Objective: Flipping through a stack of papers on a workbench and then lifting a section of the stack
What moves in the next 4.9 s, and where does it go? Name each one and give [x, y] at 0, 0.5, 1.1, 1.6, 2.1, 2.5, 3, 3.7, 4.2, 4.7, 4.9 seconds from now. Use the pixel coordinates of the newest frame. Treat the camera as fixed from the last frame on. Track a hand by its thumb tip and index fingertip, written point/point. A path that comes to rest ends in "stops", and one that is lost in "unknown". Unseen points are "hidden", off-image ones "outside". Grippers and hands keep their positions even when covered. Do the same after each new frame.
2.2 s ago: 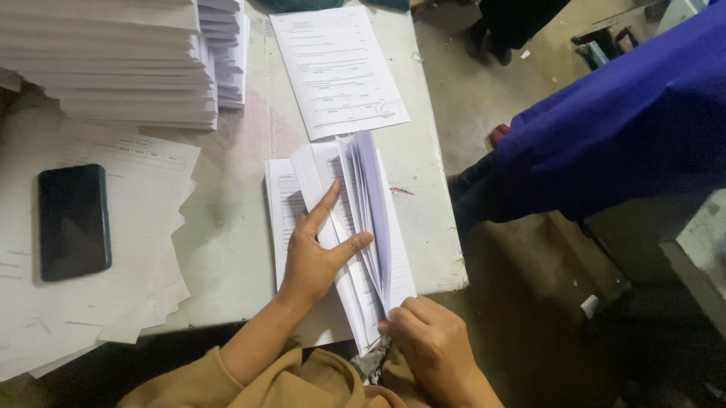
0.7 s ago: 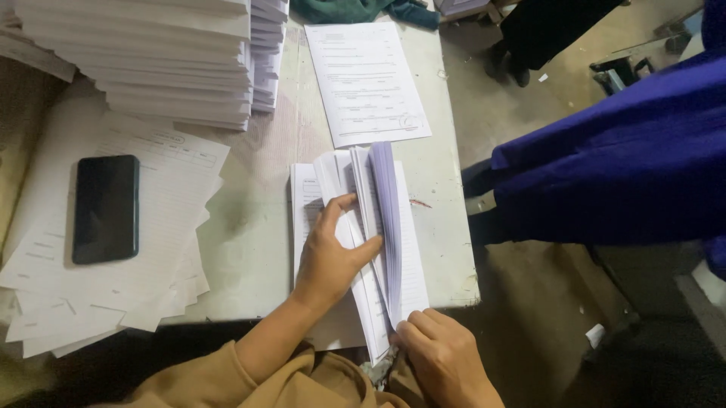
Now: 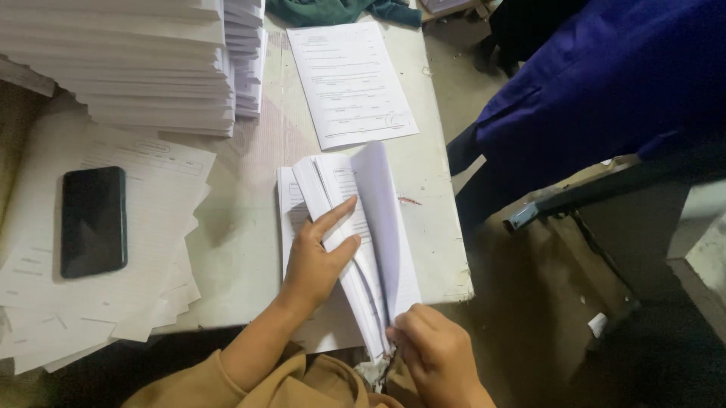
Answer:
sheaf of printed paper forms: [361, 240] [358, 239] [358, 239] [352, 242] [356, 239] [355, 239] [346, 239] [354, 239] [345, 238] [354, 240] [353, 240]
left hand: [357, 237]/[355, 196] [379, 242]/[343, 188] [374, 241]/[341, 189] [353, 237]/[353, 192] [378, 241]/[345, 188] [374, 240]/[345, 189] [352, 239]/[351, 190] [374, 241]/[343, 191] [354, 237]/[320, 173] [378, 243]/[343, 190] [377, 242]/[344, 189]
right hand: [393, 325]/[404, 341] [392, 332]/[399, 345] [402, 331]/[401, 344] [396, 323]/[414, 338] [392, 334]/[394, 346] [395, 331]/[392, 345] [400, 318]/[415, 327] [381, 333]/[396, 346] [405, 315]/[418, 323] [381, 331]/[393, 346] [379, 333]/[394, 344]

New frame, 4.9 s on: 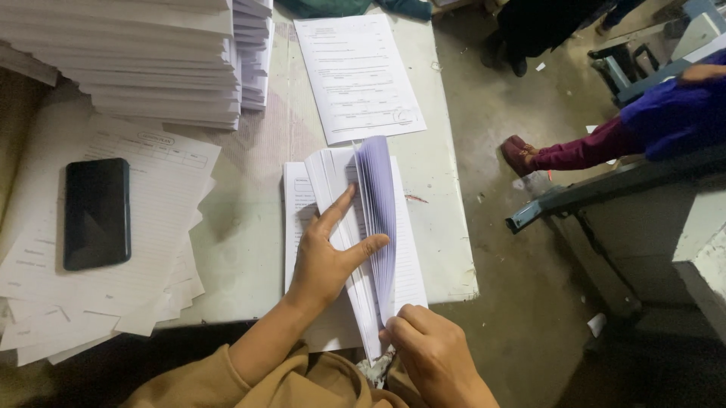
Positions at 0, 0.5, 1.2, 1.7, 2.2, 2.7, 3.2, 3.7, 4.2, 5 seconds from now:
left hand: [385, 241]/[352, 186] [367, 234]/[338, 182] [384, 238]/[357, 190] [379, 236]/[354, 193] [361, 233]/[365, 193] [386, 239]/[355, 187] [370, 234]/[342, 184] [378, 233]/[357, 189] [382, 236]/[354, 187] [360, 234]/[368, 196]
right hand: [385, 332]/[401, 344] [389, 326]/[406, 341] [388, 349]/[393, 351] [393, 333]/[394, 346] [395, 325]/[409, 336] [383, 332]/[399, 347] [390, 329]/[404, 346] [389, 328]/[403, 347] [390, 339]/[400, 348] [404, 321]/[415, 331]

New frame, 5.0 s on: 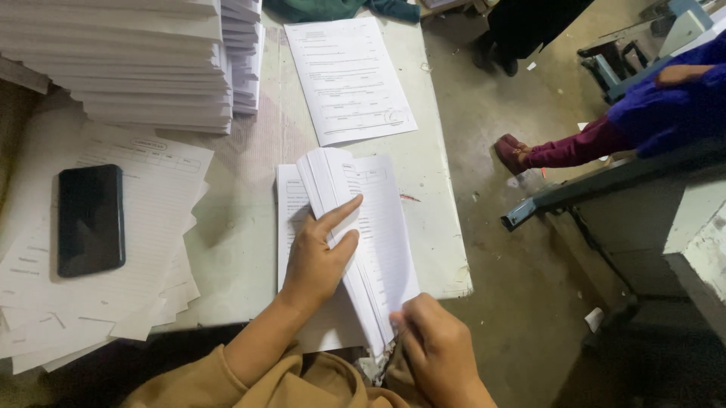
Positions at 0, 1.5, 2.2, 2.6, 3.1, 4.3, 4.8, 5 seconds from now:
left hand: [351, 233]/[359, 196] [370, 232]/[352, 192] [377, 237]/[349, 189] [356, 233]/[337, 177] [354, 235]/[363, 206] [381, 239]/[351, 190] stops
right hand: [397, 318]/[409, 328] [386, 328]/[400, 346] [367, 358]/[388, 348] [398, 317]/[411, 322] [409, 311]/[426, 323] [391, 337]/[401, 351] [396, 329]/[402, 346] [392, 327]/[402, 347]

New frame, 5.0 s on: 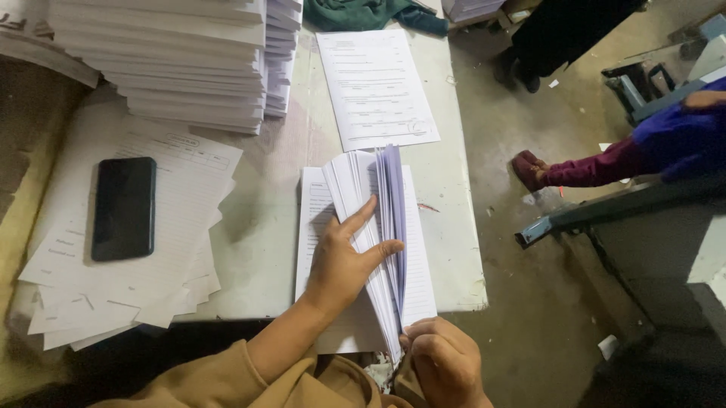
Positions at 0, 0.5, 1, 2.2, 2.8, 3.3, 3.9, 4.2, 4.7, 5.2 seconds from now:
left hand: [401, 246]/[373, 197] [375, 239]/[368, 181] [376, 241]/[387, 210] [378, 236]/[380, 204] [406, 248]/[378, 198] [407, 249]/[377, 197] [401, 248]/[375, 198] [400, 248]/[375, 198] stops
right hand: [409, 334]/[418, 356] [427, 319]/[442, 308] [432, 322]/[439, 326] [417, 316]/[428, 323] [410, 339]/[412, 352] [387, 396]/[407, 350] [408, 338]/[410, 348] [406, 336]/[414, 348] [403, 345]/[413, 351] [409, 336]/[416, 353]

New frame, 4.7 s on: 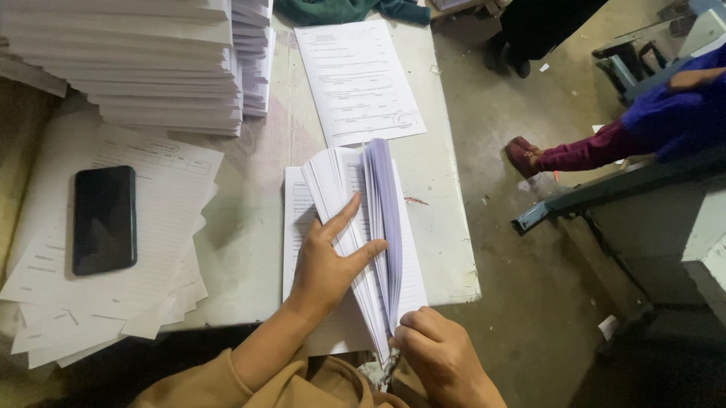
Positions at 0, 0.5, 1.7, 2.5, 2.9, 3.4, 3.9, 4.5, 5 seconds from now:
sheaf of printed paper forms: [361, 240] [362, 239] [362, 241] [363, 240] [364, 240] [351, 242] [344, 277] [342, 275] [367, 270]
left hand: [384, 244]/[358, 193] [380, 244]/[357, 191] [387, 244]/[360, 195] [385, 243]/[361, 193] [385, 244]/[361, 194] [360, 235]/[343, 185] [341, 238]/[334, 189] [281, 238]/[273, 225] [284, 266]/[268, 246]
right hand: [392, 343]/[403, 348] [398, 334]/[406, 350] [394, 342]/[402, 354] [382, 388]/[403, 357] [398, 337]/[405, 353] [414, 333]/[408, 299] [396, 319]/[395, 270] [406, 301]/[398, 282] [439, 277]/[451, 248]

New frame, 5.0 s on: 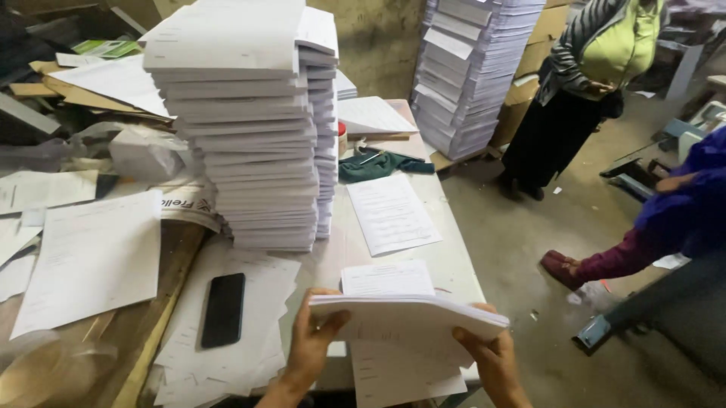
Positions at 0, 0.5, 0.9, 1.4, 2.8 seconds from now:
sheaf of printed paper forms: [403, 323] [411, 318] [413, 320] [414, 309] outside
left hand: [348, 312]/[338, 301] [354, 311]/[342, 298] [347, 318]/[345, 298] [331, 319]/[344, 305] outside
right hand: [459, 332]/[467, 313] [456, 330]/[460, 315] [451, 334]/[459, 315] [499, 291]/[483, 291] outside/[322, 4]

